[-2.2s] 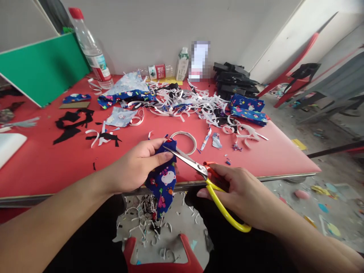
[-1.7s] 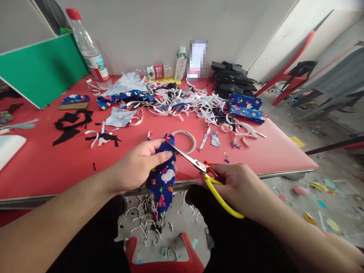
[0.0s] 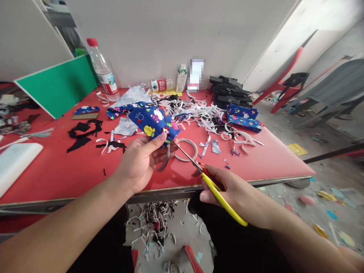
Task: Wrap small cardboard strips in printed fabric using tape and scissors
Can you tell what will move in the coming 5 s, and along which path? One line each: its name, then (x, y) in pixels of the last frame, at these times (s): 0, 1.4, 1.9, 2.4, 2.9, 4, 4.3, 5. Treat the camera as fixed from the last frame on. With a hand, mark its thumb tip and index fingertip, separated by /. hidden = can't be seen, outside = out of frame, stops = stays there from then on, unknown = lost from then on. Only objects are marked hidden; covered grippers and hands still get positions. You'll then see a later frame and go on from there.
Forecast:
yellow and red handled scissors: (203, 173) (196, 171) (196, 170) (197, 172) (198, 171) (197, 168) (196, 171) (207, 161)
strip wrapped in blue printed fabric: (152, 124) (156, 130) (163, 135) (161, 141) (168, 146) (171, 153) (174, 156) (165, 140)
left hand: (171, 134)/(168, 135) (179, 143)/(168, 138) (172, 136)/(173, 144) (166, 135)/(170, 141) (176, 143)/(173, 140) (175, 143)/(176, 146) (178, 148)/(176, 147) (177, 145)/(168, 140)
right hand: (191, 195)/(206, 188) (184, 185)/(197, 186) (183, 181)/(198, 185) (185, 184)/(199, 185) (184, 181)/(200, 188) (185, 178)/(200, 182) (186, 184)/(197, 180) (193, 172)/(208, 171)

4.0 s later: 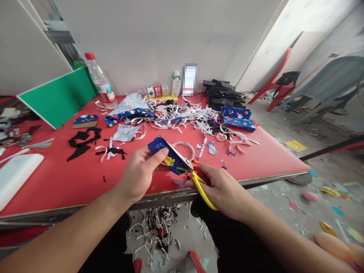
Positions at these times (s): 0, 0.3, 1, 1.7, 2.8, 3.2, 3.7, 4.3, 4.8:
yellow and red handled scissors: (193, 171) (193, 173) (203, 162) (198, 173) (196, 172) (194, 174) (195, 171) (197, 168) (217, 154)
strip wrapped in blue printed fabric: (167, 157) (170, 160) (161, 144) (157, 142) (166, 151) (171, 157) (166, 154) (167, 153) (179, 158)
left hand: (170, 147)/(172, 150) (174, 152)/(172, 151) (172, 149)/(164, 144) (168, 145)/(162, 140) (182, 156)/(172, 151) (186, 163)/(179, 158) (182, 157)/(174, 152) (179, 156)/(173, 153) (182, 155)/(179, 156)
right hand: (182, 180)/(198, 184) (183, 186)/(194, 182) (190, 174)/(205, 172) (192, 182)/(208, 185) (183, 181)/(203, 184) (181, 180)/(202, 185) (187, 178)/(196, 174) (184, 175)/(204, 179) (191, 166)/(195, 159)

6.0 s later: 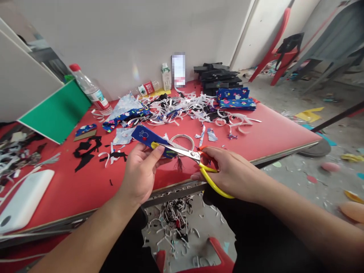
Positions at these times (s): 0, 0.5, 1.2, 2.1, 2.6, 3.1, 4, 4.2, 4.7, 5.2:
yellow and red handled scissors: (200, 160) (198, 160) (199, 162) (197, 163) (198, 162) (207, 151) (237, 132) (219, 140) (200, 161) (200, 162)
strip wrapped in blue printed fabric: (155, 143) (155, 146) (161, 147) (164, 152) (167, 151) (168, 152) (193, 160) (164, 145) (161, 146) (160, 148)
left hand: (168, 145)/(162, 143) (170, 147)/(162, 143) (173, 149)/(166, 148) (178, 152)/(174, 153) (179, 153)/(177, 152) (181, 152)/(178, 152) (194, 169)/(192, 171) (180, 151)/(174, 149) stops
right hand: (191, 172)/(204, 165) (187, 170)/(204, 167) (188, 173)/(209, 169) (187, 168)/(210, 172) (190, 170)/(208, 168) (190, 156)/(209, 165) (206, 141)/(208, 135) (200, 147)/(206, 149) (191, 173)/(212, 169) (190, 168)/(215, 172)

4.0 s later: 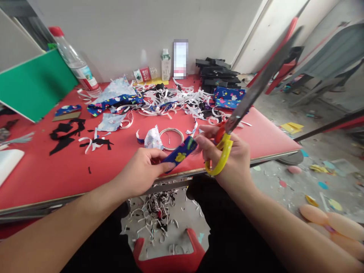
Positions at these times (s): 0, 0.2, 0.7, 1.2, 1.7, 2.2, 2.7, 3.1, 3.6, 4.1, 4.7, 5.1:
yellow and red handled scissors: (227, 130) (208, 137) (187, 157) (187, 157) (185, 159) (191, 152) (206, 140) stops
strip wrapped in blue printed fabric: (179, 155) (151, 135) (146, 136) (145, 138) (147, 140) (151, 141) (148, 142) (149, 147) (171, 161) (171, 166) (172, 152) (171, 152)
left hand: (179, 164)/(177, 166) (167, 144)/(162, 141) (165, 142)/(163, 143) (165, 143)/(163, 144) (169, 147)/(166, 148) (167, 148)/(166, 151) (156, 140)/(160, 145) (164, 147)/(157, 154) (184, 174)/(175, 171) (182, 170)/(184, 164) (169, 162)/(167, 144) (158, 150)/(159, 169)
right hand: (195, 136)/(198, 131) (188, 143)/(194, 145) (175, 168)/(197, 166) (176, 163)/(200, 169) (182, 167)/(194, 169) (182, 158)/(191, 163) (210, 144)/(210, 144) (202, 142)/(201, 138) (162, 166)/(181, 177) (175, 153)/(182, 172) (188, 135)/(187, 159) (175, 152)/(182, 153)

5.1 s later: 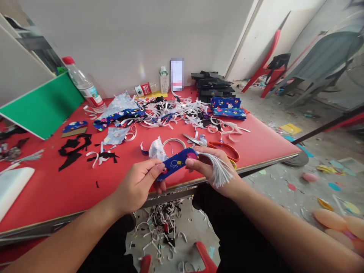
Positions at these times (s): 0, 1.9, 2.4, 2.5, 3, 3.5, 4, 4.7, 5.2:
strip wrapped in blue printed fabric: (176, 163) (226, 102) (217, 109) (213, 102) hidden hidden hidden hidden hidden
thin roll of tape: (174, 147) (174, 147) (174, 147) (174, 147) (174, 147) (174, 147) (171, 149) (155, 111) (151, 136)
bare brown cardboard strip: (74, 132) (74, 132) (74, 132) (74, 132) (74, 132) (63, 110) (123, 120) (129, 121) (142, 121)
left hand: (163, 161)/(165, 180) (213, 219)/(214, 191) (187, 181)/(188, 182) (198, 184)/(193, 185) (195, 178)/(194, 180) (180, 168)/(182, 166) (127, 116)/(134, 121) (131, 118)/(128, 119) (140, 119)/(146, 119)
right hand: (179, 163)/(186, 163) (220, 103)/(216, 99) (215, 112)/(216, 106) (208, 95)/(201, 93) (86, 126)/(88, 125) (81, 112)/(79, 113) (160, 138)/(163, 140) (153, 109)/(151, 106) (143, 124)/(142, 127)

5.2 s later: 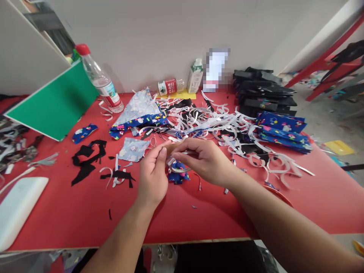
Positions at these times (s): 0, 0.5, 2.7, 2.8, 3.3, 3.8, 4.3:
thin roll of tape: (179, 166) (183, 169) (194, 160) (195, 160) (195, 162) (197, 157) (192, 158)
bare brown cardboard strip: (169, 147) (170, 149) (168, 156) (169, 156) (170, 156) (165, 152) (170, 156)
left hand: (169, 146)/(175, 142) (168, 148)/(175, 140) (156, 148)/(164, 149) (155, 148)/(163, 151) (156, 150)/(162, 149) (142, 142)/(151, 144) (164, 153)/(162, 138)
right hand: (173, 156)/(170, 158) (172, 155)/(174, 161) (179, 146)/(184, 150) (178, 146)/(184, 151) (178, 145)/(185, 152) (183, 140)/(184, 146) (181, 147)/(180, 152)

